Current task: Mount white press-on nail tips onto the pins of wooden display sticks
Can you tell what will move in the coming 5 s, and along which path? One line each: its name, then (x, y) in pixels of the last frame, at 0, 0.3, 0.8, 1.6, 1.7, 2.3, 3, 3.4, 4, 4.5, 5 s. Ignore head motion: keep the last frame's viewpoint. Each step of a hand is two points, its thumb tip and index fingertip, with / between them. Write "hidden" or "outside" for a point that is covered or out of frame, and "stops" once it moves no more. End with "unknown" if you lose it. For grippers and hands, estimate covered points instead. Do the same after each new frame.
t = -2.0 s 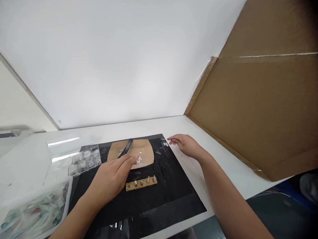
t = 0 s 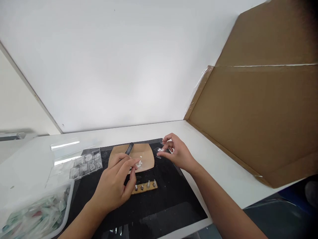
clear sheet of white adhesive tabs: (163, 151) (146, 166) (144, 170) (144, 167) (144, 168) (142, 166) (143, 166) (147, 163) (170, 149) (165, 152) (165, 157)
left hand: (132, 170)/(140, 161) (139, 170)/(141, 160) (144, 173)/(146, 168) (136, 167)/(143, 167) (136, 168)/(143, 167) (134, 170)/(140, 168) (135, 168)/(141, 166) (144, 165)/(148, 163) (167, 146)/(169, 148) (165, 152)/(167, 146) (146, 160)/(144, 160)
right hand: (157, 153)/(163, 142) (145, 166)/(148, 157) (145, 167)/(143, 164) (146, 171)/(144, 163) (146, 171)/(144, 165) (146, 169)/(143, 167) (150, 162)/(149, 163) (162, 145)/(162, 146) (174, 136)/(173, 136) (172, 136)/(172, 137) (169, 139)/(169, 140)

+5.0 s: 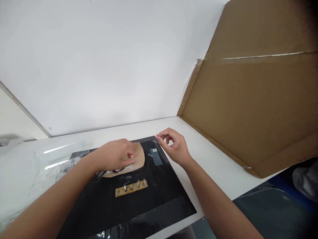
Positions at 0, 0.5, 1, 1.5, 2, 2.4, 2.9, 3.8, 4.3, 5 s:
left hand: (134, 160)/(133, 161) (118, 169)/(117, 174) (122, 177)/(124, 176) (130, 189)/(128, 192) (131, 187)/(130, 192) stops
right hand: (157, 137)/(157, 138) (151, 143)/(150, 144) (143, 157)/(141, 157) (134, 185)/(132, 185) (133, 187)/(132, 186) (133, 185)/(132, 187) (133, 185)/(133, 187) (133, 185)/(132, 186) (133, 186)/(133, 188) (135, 189)/(133, 189)

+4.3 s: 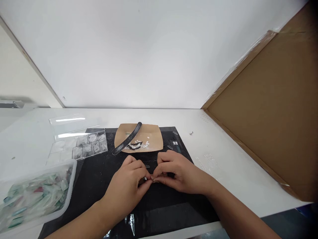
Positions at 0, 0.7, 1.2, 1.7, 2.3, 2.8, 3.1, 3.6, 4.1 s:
left hand: (150, 179)/(150, 182) (149, 178)/(150, 182) (149, 179)/(150, 182) (148, 180)/(150, 183) (148, 179)/(149, 183) (150, 181)/(150, 180) (155, 189)/(150, 179) (163, 190)/(154, 182) (159, 183)/(153, 184)
right hand: (155, 178)/(154, 179) (156, 182)/(154, 181) (155, 180)/(153, 179) (155, 179)/(154, 179) (156, 179)/(155, 180) (159, 170)/(160, 173) (164, 164)/(169, 174) (167, 160)/(156, 160) (166, 161)/(159, 158)

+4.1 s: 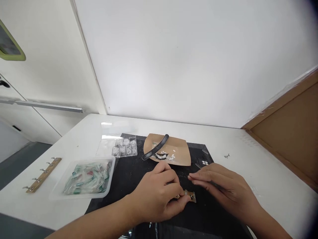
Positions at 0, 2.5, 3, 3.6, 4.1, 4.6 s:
right hand: (197, 177)/(189, 173) (197, 186)/(194, 185) (213, 175)/(197, 161) (207, 177)/(198, 181) (203, 179)/(198, 172) (207, 168)/(201, 156)

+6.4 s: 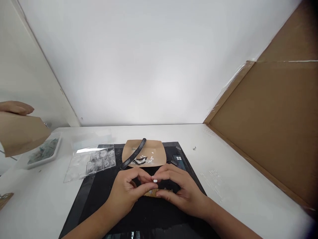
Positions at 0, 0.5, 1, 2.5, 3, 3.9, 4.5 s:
wooden display stick with pins: (154, 193) (154, 193) (154, 193) (158, 195) (159, 198) stops
small metal pin with white top: (155, 181) (159, 184) (163, 174) (196, 143) (225, 137) (167, 167) (184, 157)
left hand: (157, 184)/(153, 183) (158, 185)/(157, 190) (147, 180)/(152, 178) (143, 199)/(144, 195) (148, 205)/(141, 198) (136, 171)/(145, 160) (147, 177)/(144, 181)
right hand: (156, 193)/(152, 180) (157, 190)/(158, 187) (163, 174)/(160, 172) (192, 145)/(196, 144) (221, 137)/(222, 138) (168, 167)/(165, 165) (182, 156)/(181, 156)

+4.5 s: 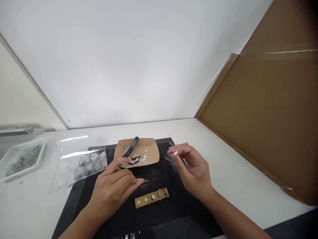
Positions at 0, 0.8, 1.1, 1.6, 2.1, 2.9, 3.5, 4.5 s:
small metal pin with white top: (175, 153) (153, 170) (151, 174) (148, 179) (147, 181) (149, 184) (148, 180) (149, 183)
left hand: (139, 178)/(136, 183) (132, 173)/(143, 167) (138, 178)/(145, 175) (142, 182)/(148, 181) (142, 184)/(146, 183) (143, 181)/(144, 184) (142, 181)/(148, 180) (143, 186)/(149, 182)
right hand: (174, 153)/(172, 153) (156, 170)/(154, 170) (154, 173)/(153, 176) (151, 178)/(150, 180) (151, 180)/(152, 184) (147, 195)/(149, 184) (152, 182)/(153, 185) (153, 183)/(155, 188)

